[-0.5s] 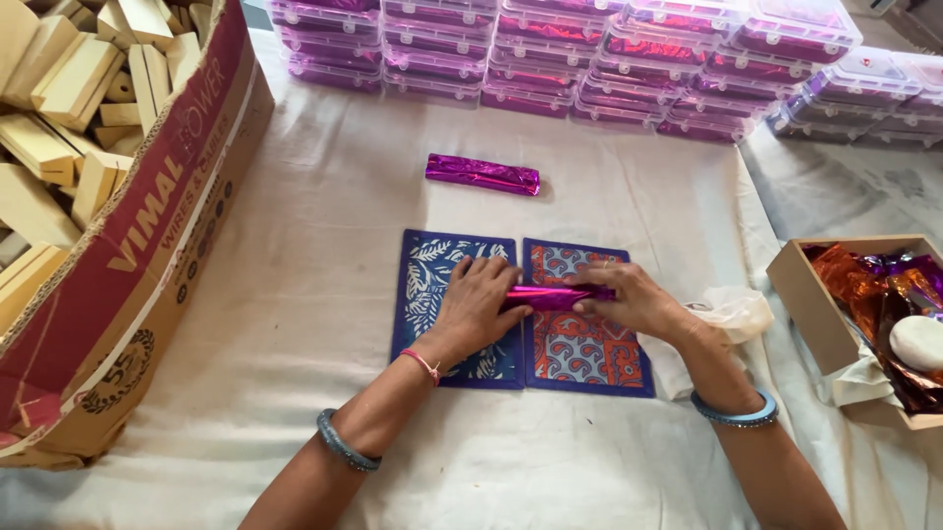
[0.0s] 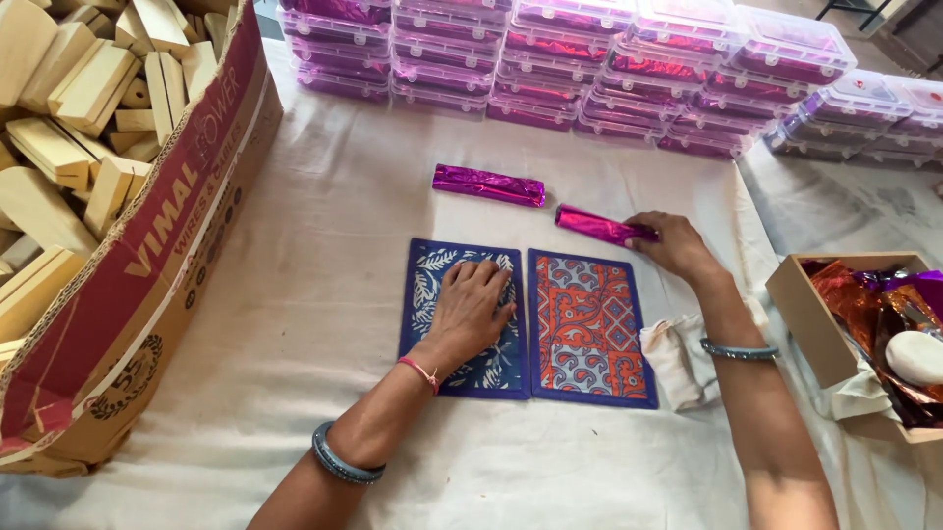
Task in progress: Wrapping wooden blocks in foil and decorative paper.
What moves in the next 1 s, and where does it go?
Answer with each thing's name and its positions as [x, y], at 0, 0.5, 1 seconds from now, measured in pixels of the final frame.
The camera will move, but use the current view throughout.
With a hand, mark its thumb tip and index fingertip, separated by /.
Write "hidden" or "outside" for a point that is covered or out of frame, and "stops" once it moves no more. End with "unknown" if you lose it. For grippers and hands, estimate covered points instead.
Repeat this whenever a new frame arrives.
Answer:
magenta foil-wrapped block: [606, 228] [606, 212] [617, 210]
right hand: [628, 244]/[628, 224] [627, 229]/[630, 200] [647, 301]/[655, 265]

